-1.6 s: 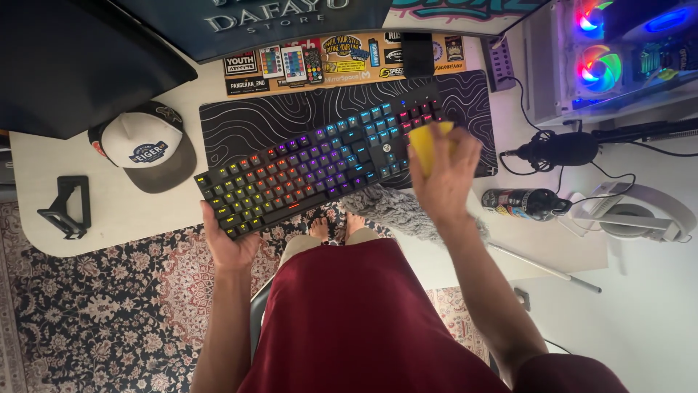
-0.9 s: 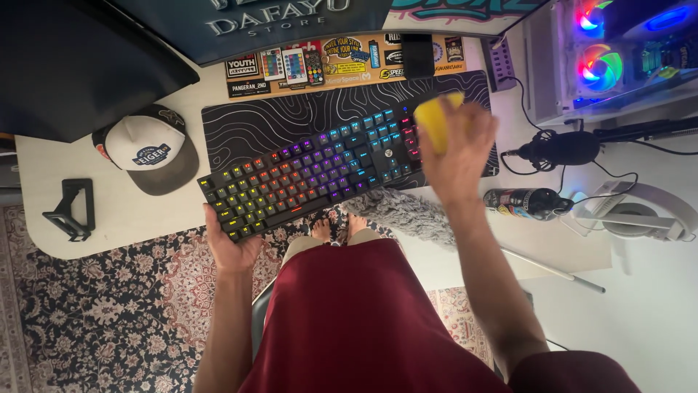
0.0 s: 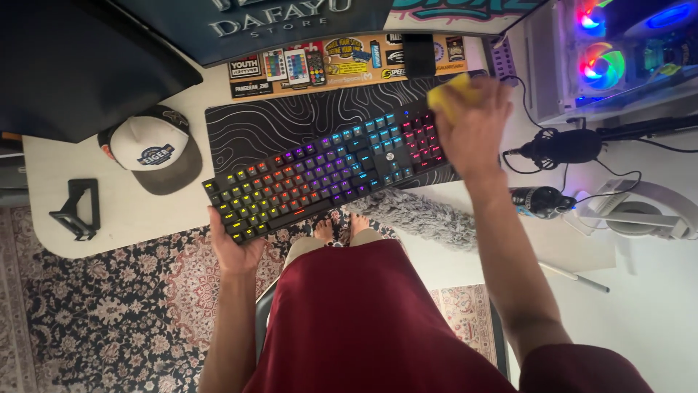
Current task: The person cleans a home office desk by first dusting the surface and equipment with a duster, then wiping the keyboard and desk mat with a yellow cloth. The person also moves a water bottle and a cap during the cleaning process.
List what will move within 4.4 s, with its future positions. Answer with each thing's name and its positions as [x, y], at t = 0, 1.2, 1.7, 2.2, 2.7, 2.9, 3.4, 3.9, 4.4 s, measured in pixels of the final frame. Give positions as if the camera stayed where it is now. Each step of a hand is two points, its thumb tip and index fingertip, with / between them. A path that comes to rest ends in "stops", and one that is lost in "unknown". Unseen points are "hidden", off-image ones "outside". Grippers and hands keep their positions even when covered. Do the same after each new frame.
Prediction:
yellow sponge cloth: [453, 97] [451, 103] [443, 126] [414, 159] [420, 156] [418, 168] [421, 169] [410, 171] [397, 136]
right hand: [439, 113]/[440, 92] [436, 120]/[441, 98] [427, 141]/[436, 116] [398, 169]/[404, 147] [402, 168]/[411, 144] [402, 178]/[409, 153] [402, 179]/[409, 154] [393, 180]/[407, 152] [375, 145]/[394, 111]

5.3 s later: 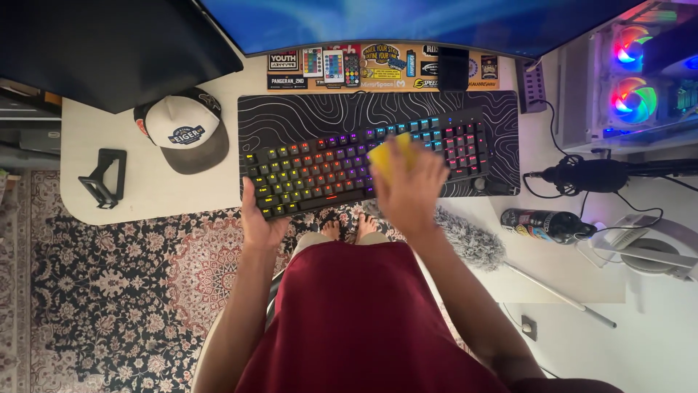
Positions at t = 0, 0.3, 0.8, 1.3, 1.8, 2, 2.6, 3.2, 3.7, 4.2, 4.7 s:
yellow sponge cloth: [392, 157] [399, 147] [345, 170] [375, 174] [380, 184] [418, 178] [398, 185] [384, 179] [385, 167] [389, 153] [373, 148]
right hand: [373, 167]/[391, 136] [379, 155]/[402, 124] [330, 186]/[341, 150] [357, 184]/[378, 153] [361, 193]/[381, 162] [396, 183]/[421, 155] [378, 190]/[402, 164] [364, 185]/[388, 158] [363, 176]/[386, 148] [367, 163]/[388, 134] [353, 160]/[373, 128]

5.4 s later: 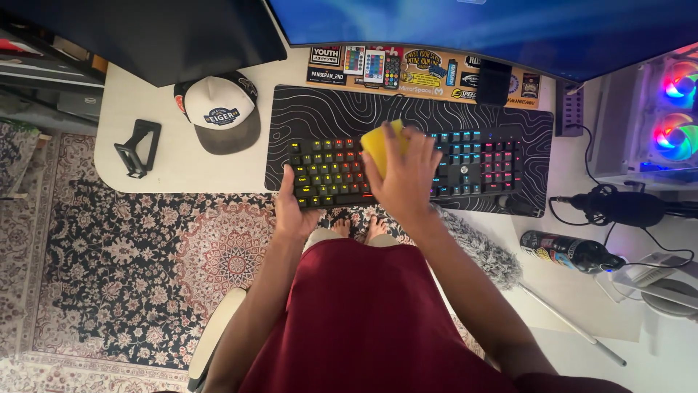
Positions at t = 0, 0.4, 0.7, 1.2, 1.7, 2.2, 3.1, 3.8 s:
yellow sponge cloth: [384, 144] [368, 144] [341, 167] [318, 168] [322, 189] [365, 190] [424, 181] [506, 143]
right hand: [365, 156]/[386, 125] [348, 160]/[366, 126] [326, 181]/[338, 144] [305, 185]/[313, 147] [311, 208]/[318, 171] [350, 208]/[362, 173] [406, 194]/[429, 165] [482, 150]/[516, 123]

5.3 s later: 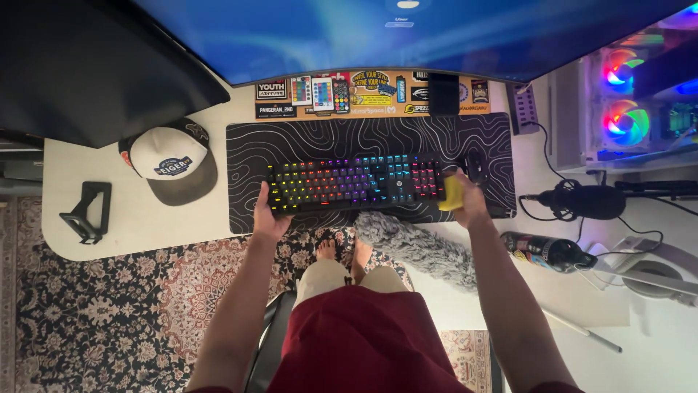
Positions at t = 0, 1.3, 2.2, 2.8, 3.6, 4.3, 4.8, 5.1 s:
black RGB backlit keyboard: [356, 181] [358, 170] [361, 167] [356, 161] stops
yellow sponge cloth: [452, 193] [450, 190] [447, 186] [488, 119] [473, 85] [489, 76] [456, 75] [467, 77]
left hand: [262, 183]/[283, 179] [271, 165]/[283, 169] [286, 169]/[285, 169] [261, 197]/[253, 186] [276, 212]/[260, 194] [277, 218]/[265, 194] stops
right hand: [460, 170]/[447, 174] [459, 167]/[448, 171] [447, 166]/[453, 170] [493, 96]/[503, 98] [465, 94]/[475, 78] [480, 82]/[489, 75] [448, 86]/[459, 62] [451, 83]/[465, 56]

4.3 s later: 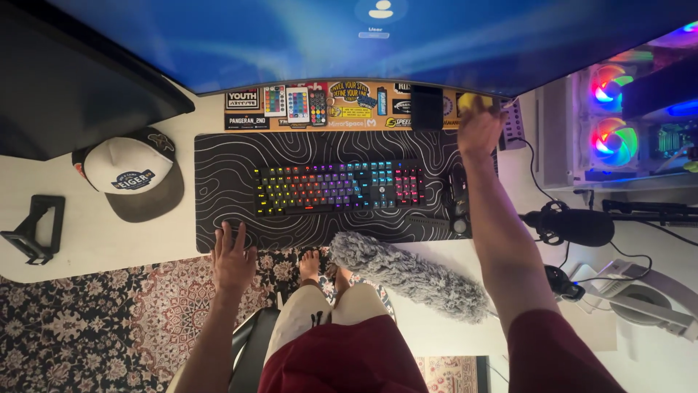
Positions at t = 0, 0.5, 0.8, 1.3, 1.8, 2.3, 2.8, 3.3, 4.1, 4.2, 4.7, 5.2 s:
yellow sponge cloth: [473, 104] [440, 105] [451, 106] [418, 109] [359, 119] [377, 108] [365, 101] [329, 101] [324, 101] [332, 97] [307, 100] [306, 98]
left hand: [254, 248]/[242, 223] [256, 251]/[243, 223] [255, 252]/[243, 224] [254, 252]/[243, 224] [256, 255]/[243, 226] [257, 256]/[244, 226] [257, 257]/[244, 226] [259, 243]/[248, 218] [317, 162]/[314, 121] [316, 164]/[313, 119] [320, 158]/[308, 119] [317, 159]/[300, 122]
right hand: [464, 109]/[473, 102] [432, 115]/[442, 91] [435, 111]/[448, 85] [405, 117]/[424, 95] [353, 131]/[361, 105] [367, 120]/[385, 101] [357, 111]/[369, 92] [327, 112]/[330, 89] [321, 117]/[320, 92] [326, 110]/[329, 86] [307, 115]/[304, 89] [303, 114]/[302, 87]

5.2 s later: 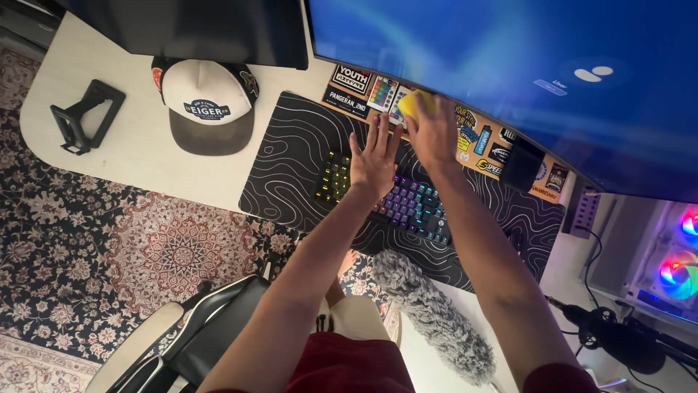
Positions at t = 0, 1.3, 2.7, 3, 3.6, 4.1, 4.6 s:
yellow sponge cloth: [414, 105] [385, 100] [351, 97] [333, 130] [300, 180] stops
gray fluffy duster with metal handle: [434, 316] [434, 316] [434, 316] [434, 316] [434, 316] [453, 314] [444, 304]
left hand: [395, 167]/[397, 125] [387, 161]/[377, 118] [346, 149]/[327, 120] [319, 144]/[315, 136] [293, 177]/[286, 171] [291, 182]/[280, 173] [297, 227]/[294, 220]
right hand: [403, 118]/[416, 92] [378, 114]/[390, 90] [348, 117]/[351, 93] [335, 148]/[336, 128] [473, 306]/[475, 279] [447, 337]/[476, 310] [452, 320]/[454, 310]

